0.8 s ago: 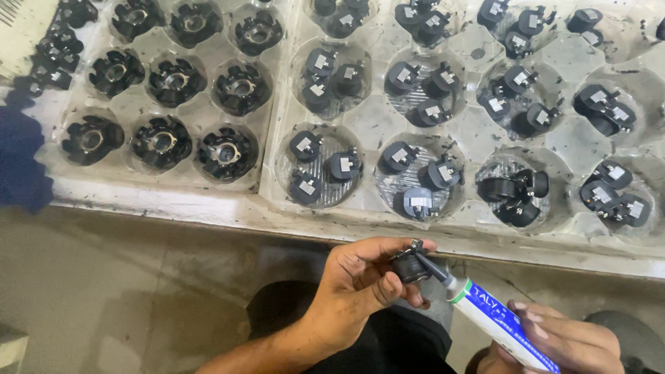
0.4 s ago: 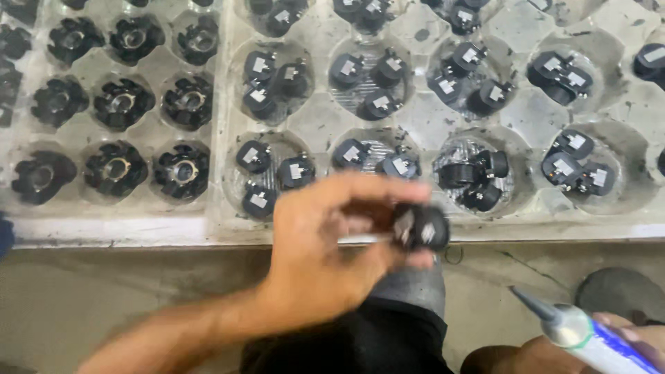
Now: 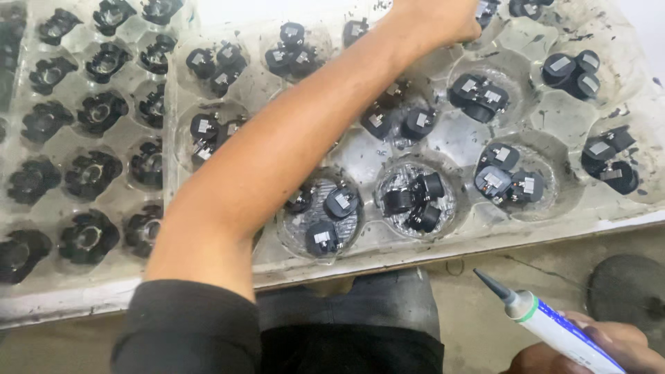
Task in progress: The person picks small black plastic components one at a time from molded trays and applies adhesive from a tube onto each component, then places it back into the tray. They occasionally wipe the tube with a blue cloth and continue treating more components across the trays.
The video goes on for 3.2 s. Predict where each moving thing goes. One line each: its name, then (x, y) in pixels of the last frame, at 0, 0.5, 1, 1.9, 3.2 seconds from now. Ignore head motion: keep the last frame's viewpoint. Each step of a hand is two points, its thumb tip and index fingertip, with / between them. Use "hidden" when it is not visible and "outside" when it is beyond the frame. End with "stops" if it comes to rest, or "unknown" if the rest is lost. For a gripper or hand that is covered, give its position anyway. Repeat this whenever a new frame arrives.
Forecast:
blue and white adhesive tube: (561, 335) (538, 310) (561, 323) (459, 322) (473, 334)
small black round plastic component: (485, 11) (479, 33) stops
small black round plastic component: hidden hidden (442, 2) (324, 279) (331, 305)
left hand: (477, 32)/(470, 14) (445, 18)/(445, 14) (456, 21)/outside (342, 286)/(341, 241) (343, 318)/(357, 262)
right hand: (564, 333)/(595, 328) (563, 322)/(589, 321) (520, 317)/(548, 318) (478, 322)/(510, 335) (482, 321)/(518, 322)

